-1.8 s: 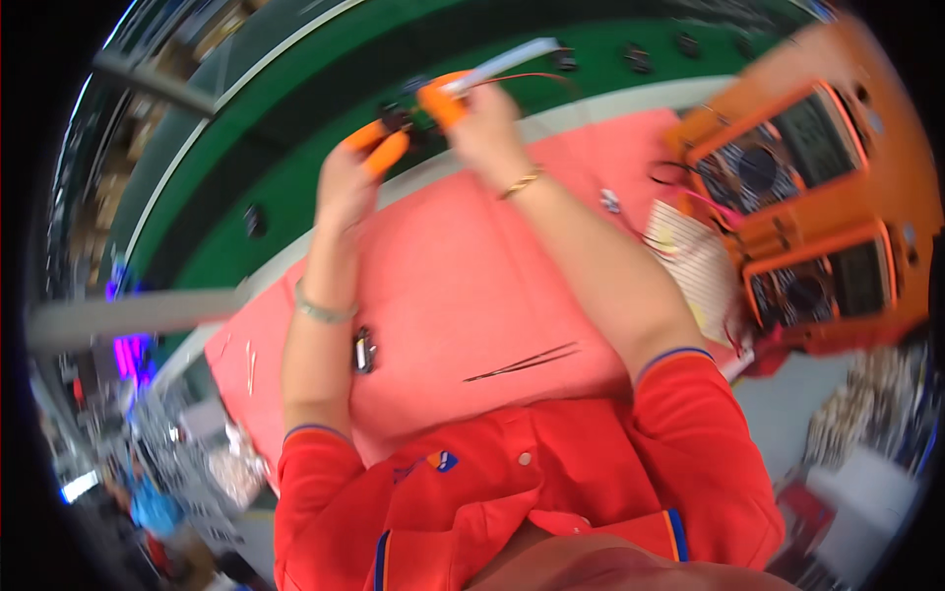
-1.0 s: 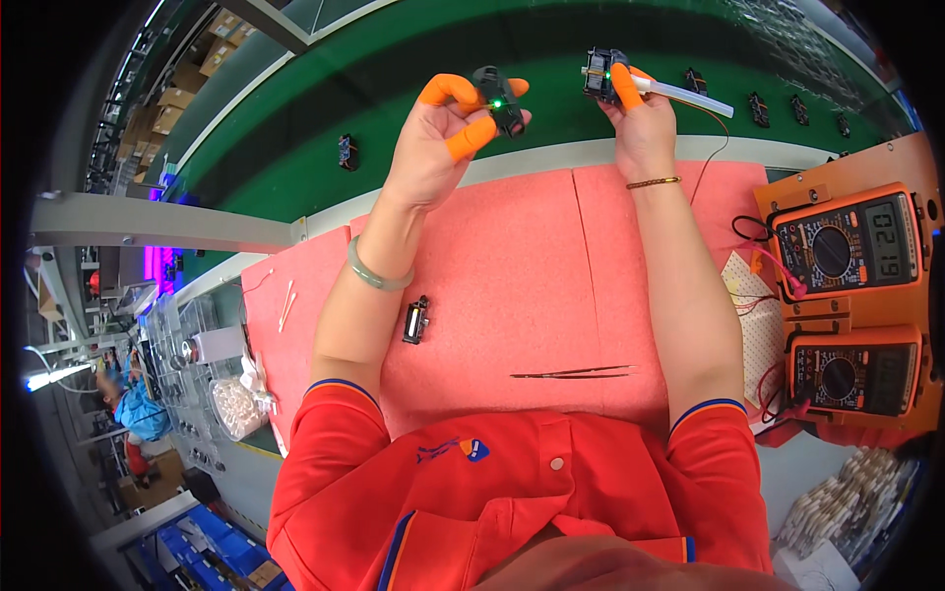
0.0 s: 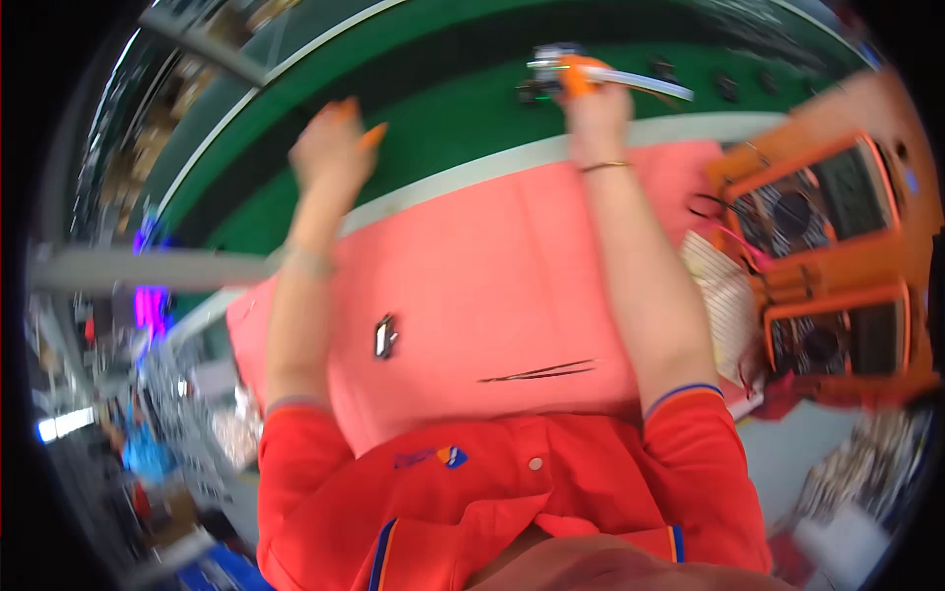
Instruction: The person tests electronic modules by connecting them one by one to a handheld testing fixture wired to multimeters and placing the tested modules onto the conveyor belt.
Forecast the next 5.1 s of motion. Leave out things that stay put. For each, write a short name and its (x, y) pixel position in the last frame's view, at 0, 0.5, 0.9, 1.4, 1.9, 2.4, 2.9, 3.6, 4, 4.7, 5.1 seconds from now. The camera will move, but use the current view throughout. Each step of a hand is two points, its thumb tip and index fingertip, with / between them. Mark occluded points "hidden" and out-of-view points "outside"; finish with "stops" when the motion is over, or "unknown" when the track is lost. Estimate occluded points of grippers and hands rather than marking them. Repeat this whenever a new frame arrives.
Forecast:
handheld test fixture with clear tube: (558, 71) (505, 90) (479, 99) (469, 117) (514, 82) (544, 77) (582, 71) (535, 87) (506, 86) (494, 98) (522, 78)
small black electronic module: (362, 150) (434, 116) (469, 123) (431, 128) (399, 124) (440, 112) (600, 85) stops
small black electronic module: (385, 337) (385, 337) (385, 337) (385, 337) (385, 337) (385, 337) (385, 337) (396, 191) (464, 103) (469, 101) (457, 104)
left hand: (375, 129)/(352, 107) (401, 128)/(407, 110) (427, 131)/(434, 112) (434, 131)/(442, 118) (417, 124)/(409, 93) (435, 104)/(457, 80) (472, 112)/(458, 91) (392, 209)/(399, 180) (457, 112)/(465, 95) (460, 119)/(468, 104) (455, 115)/(456, 95)
right hand: (567, 68)/(569, 59) (503, 87)/(514, 79) (480, 103)/(490, 92) (468, 114)/(474, 105) (518, 79)/(520, 66) (551, 71)/(555, 63) (589, 53)/(591, 51) (536, 85)/(539, 75) (503, 84)/(514, 79) (498, 86)/(497, 83) (523, 77)/(522, 69)

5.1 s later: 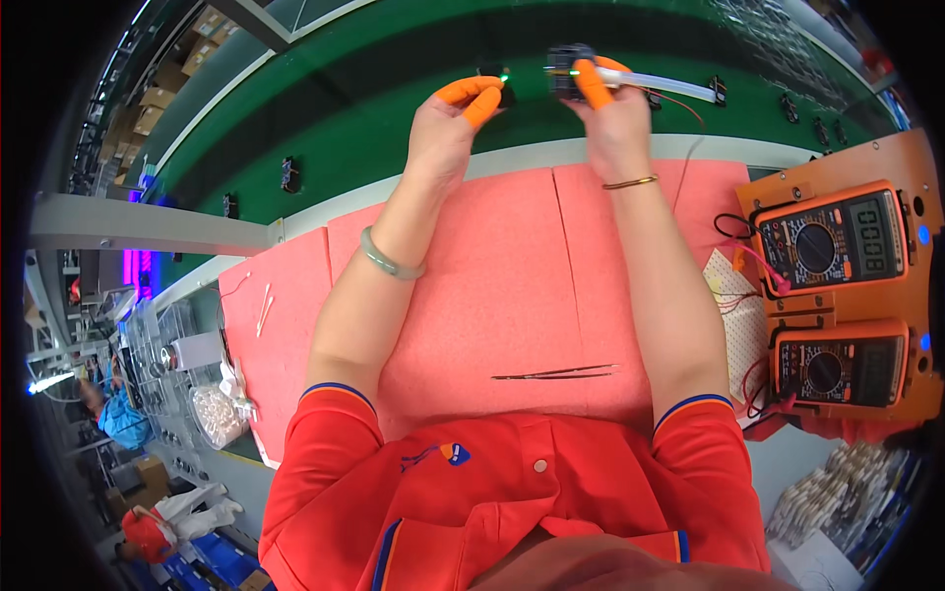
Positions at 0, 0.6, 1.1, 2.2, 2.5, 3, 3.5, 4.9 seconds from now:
handheld test fixture with clear tube: (573, 72) (587, 75) (613, 78) (511, 103) (517, 106) (534, 91) (515, 105) (598, 98)
small black electronic module: (495, 89) (497, 74) (715, 109) stops
small black electronic module: (291, 174) (291, 174) (291, 174) (400, 147) (463, 149) (468, 110) (465, 112) (525, 81)
left hand: (500, 99)/(502, 78) (477, 83)/(491, 51) (486, 80)/(460, 57) (424, 151)/(415, 132) (441, 151)/(445, 132) (452, 113)/(456, 99) (481, 114)/(479, 101) (544, 85)/(530, 64)
right hand: (576, 71)/(572, 63) (599, 70)/(602, 62) (622, 79)/(615, 66) (501, 108)/(503, 94) (509, 111)/(514, 98) (531, 86)/(522, 80) (528, 96)/(520, 86) (606, 90)/(604, 82)

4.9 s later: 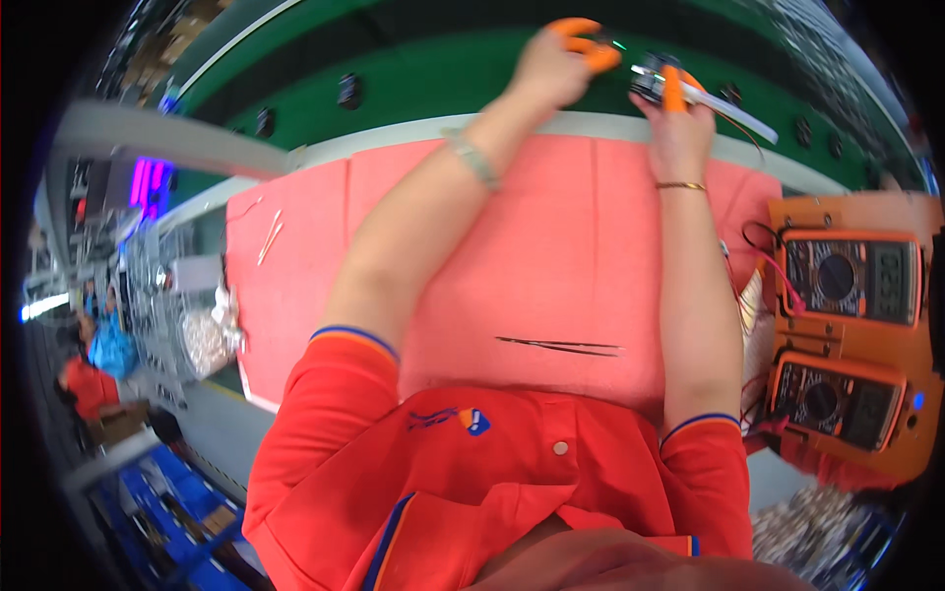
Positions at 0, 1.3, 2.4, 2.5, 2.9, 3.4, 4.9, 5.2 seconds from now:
handheld test fixture with clear tube: (659, 81) (539, 49) (567, 77) (572, 73) (621, 72) (632, 68) (587, 70) (600, 69)
small black electronic module: (602, 46) (786, 118) stops
small black electronic module: (349, 92) (520, 56) (535, 75) (542, 73) (522, 56) (556, 35) (689, 79) (689, 79)
small black electronic module: (266, 121) (266, 121) (266, 121) (266, 121) (266, 121) (266, 121) (571, 80) (552, 59)
left hand: (608, 58)/(596, 35) (483, 56)/(499, 45) (534, 82)/(537, 69) (531, 80)/(536, 65) (510, 58)/(508, 20) (531, 34)/(546, 17) (538, 77)/(549, 65) (531, 58)/(540, 46)
right hand: (669, 75)/(667, 68) (539, 43)/(546, 39) (565, 71)/(568, 56) (564, 71)/(570, 54) (628, 60)/(628, 53) (642, 62)/(640, 60) (592, 62)/(598, 58) (614, 60)/(608, 55)

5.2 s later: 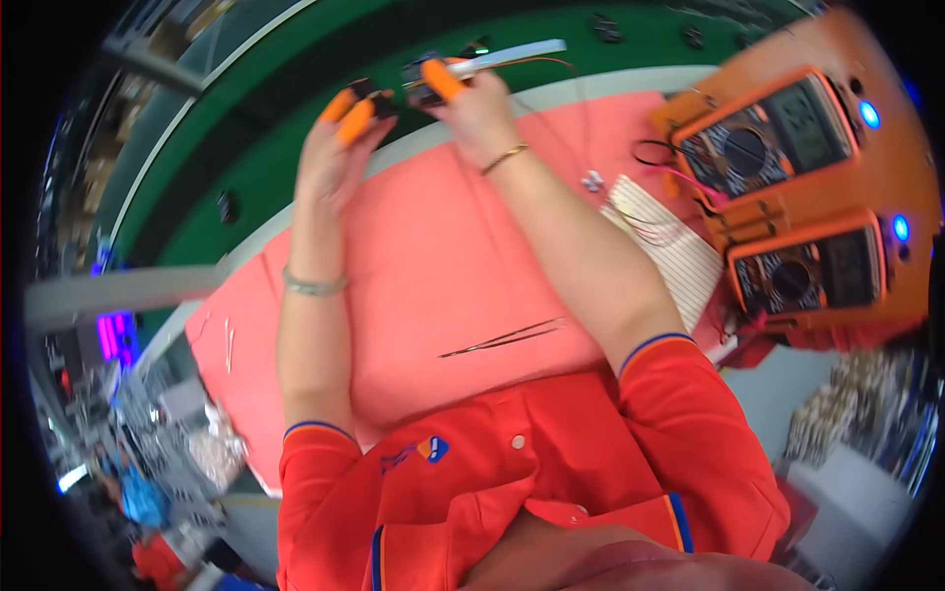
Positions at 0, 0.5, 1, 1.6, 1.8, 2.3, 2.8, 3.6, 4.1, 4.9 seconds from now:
handheld test fixture with clear tube: (428, 81) (424, 85) (403, 96) (442, 85) (454, 74) (483, 65) (433, 80) (408, 97) (407, 97) (446, 75)
small black electronic module: (371, 100) (369, 108) (367, 112) (349, 102) (369, 81) (583, 35) stops
small black electronic module: (226, 207) (226, 207) (226, 207) (226, 207) (226, 207) (226, 207) (366, 100) (407, 103) (363, 112) (351, 91)
left hand: (363, 105)/(370, 88) (385, 109)/(388, 92) (379, 112)/(381, 99) (353, 106)/(353, 73) (364, 88)/(375, 63) (354, 89)/(330, 71) (334, 116)/(340, 101) (375, 119)/(384, 105) (364, 111)/(370, 100) (352, 100)/(358, 62)
right hand: (435, 67)/(431, 64) (426, 71)/(418, 77) (404, 90)/(405, 77) (447, 70)/(446, 67) (463, 60)/(461, 58) (484, 56)/(485, 49) (434, 70)/(442, 67) (414, 85)/(423, 82) (405, 81)/(402, 77) (454, 62)/(454, 59)

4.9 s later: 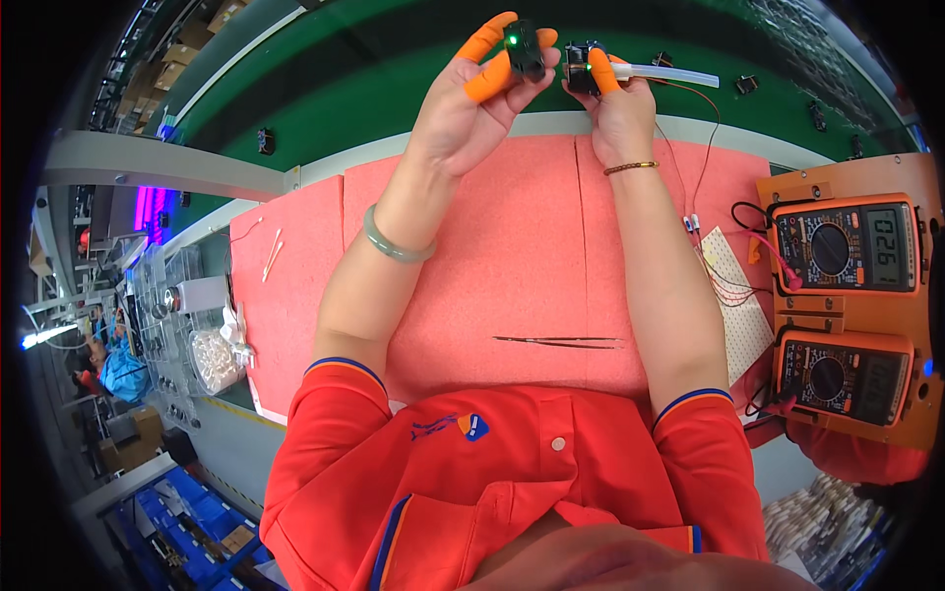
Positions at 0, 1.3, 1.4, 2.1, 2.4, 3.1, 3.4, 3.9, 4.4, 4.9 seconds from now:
handheld test fixture with clear tube: (586, 68) (577, 69) (569, 67) (579, 68) (550, 73) (584, 71) (579, 67) (579, 79) (502, 131) (478, 127)
small black electronic module: (523, 49) (657, 66) stops
small black electronic module: (266, 140) (461, 58) (508, 64) (508, 67) (524, 72) (505, 47) (505, 45) (553, 60) stops
small black electronic module: hidden hidden hidden hidden (250, 153) (250, 153) (250, 153) (250, 153) (355, 90) (475, 48)
left hand: (503, 57)/(516, 23) (464, 66)/(463, 47) (508, 74)/(512, 56) (508, 79)/(514, 63) (525, 84)/(528, 69) (478, 52)/(495, 32) (476, 43)/(495, 35) (411, 56)/(391, 46) (302, 95)/(296, 89) (449, 69)/(446, 45)
right hand: (599, 59)/(598, 56) (582, 59)/(591, 59) (570, 60)/(580, 60) (581, 55)/(576, 56) (556, 66)/(556, 62) (592, 60)/(597, 54) (589, 58)/(597, 50) (585, 63)/(589, 55) (492, 144)/(488, 127) (478, 146)/(477, 137)

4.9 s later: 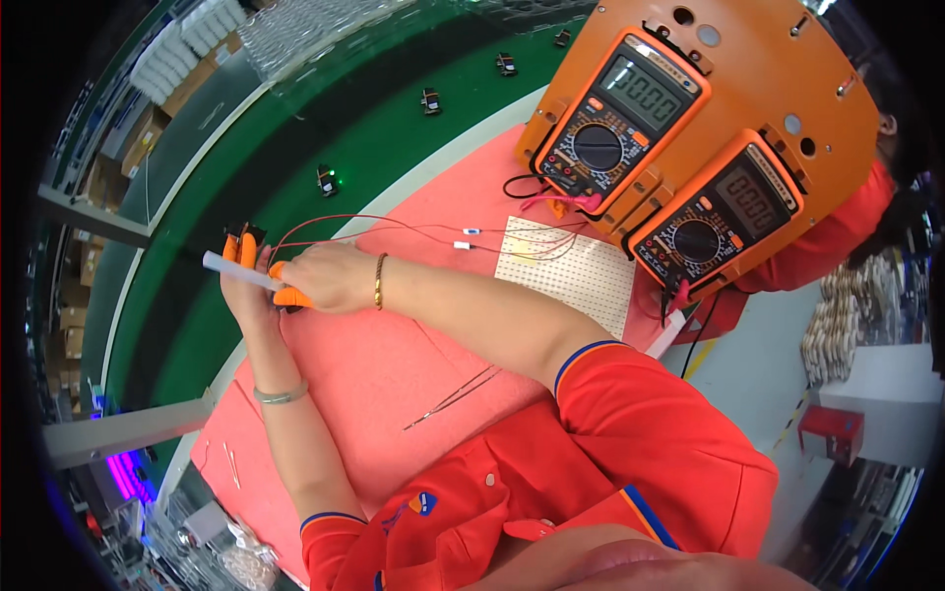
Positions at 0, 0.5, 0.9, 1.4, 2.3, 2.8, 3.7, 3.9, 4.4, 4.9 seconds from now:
handheld test fixture with clear tube: (289, 287) (281, 258) (297, 225) (284, 262) (305, 210) (307, 205) (315, 201) (312, 201) (319, 191) (326, 175)
small black electronic module: (245, 236) (248, 249) (231, 261) (214, 275) (261, 240) (266, 231) (277, 231) (283, 232) (261, 255) (241, 269)
left hand: (250, 254)/(240, 235) (250, 249)/(245, 238) (256, 241)/(255, 228) (239, 244)/(236, 237) (257, 249)/(254, 233) (264, 247)/(264, 229) (268, 244)/(271, 226) (276, 244)/(276, 225) (279, 239)/(283, 225) (284, 239)/(271, 219)
right hand: (297, 301)/(295, 293) (281, 247)/(268, 241) (309, 210)/(295, 212) (287, 262)/(292, 253) (303, 203)/(303, 197) (301, 207)/(305, 197) (305, 207)/(306, 190) (307, 207)/(310, 190) (312, 195)/(314, 192) (333, 165)/(329, 157)

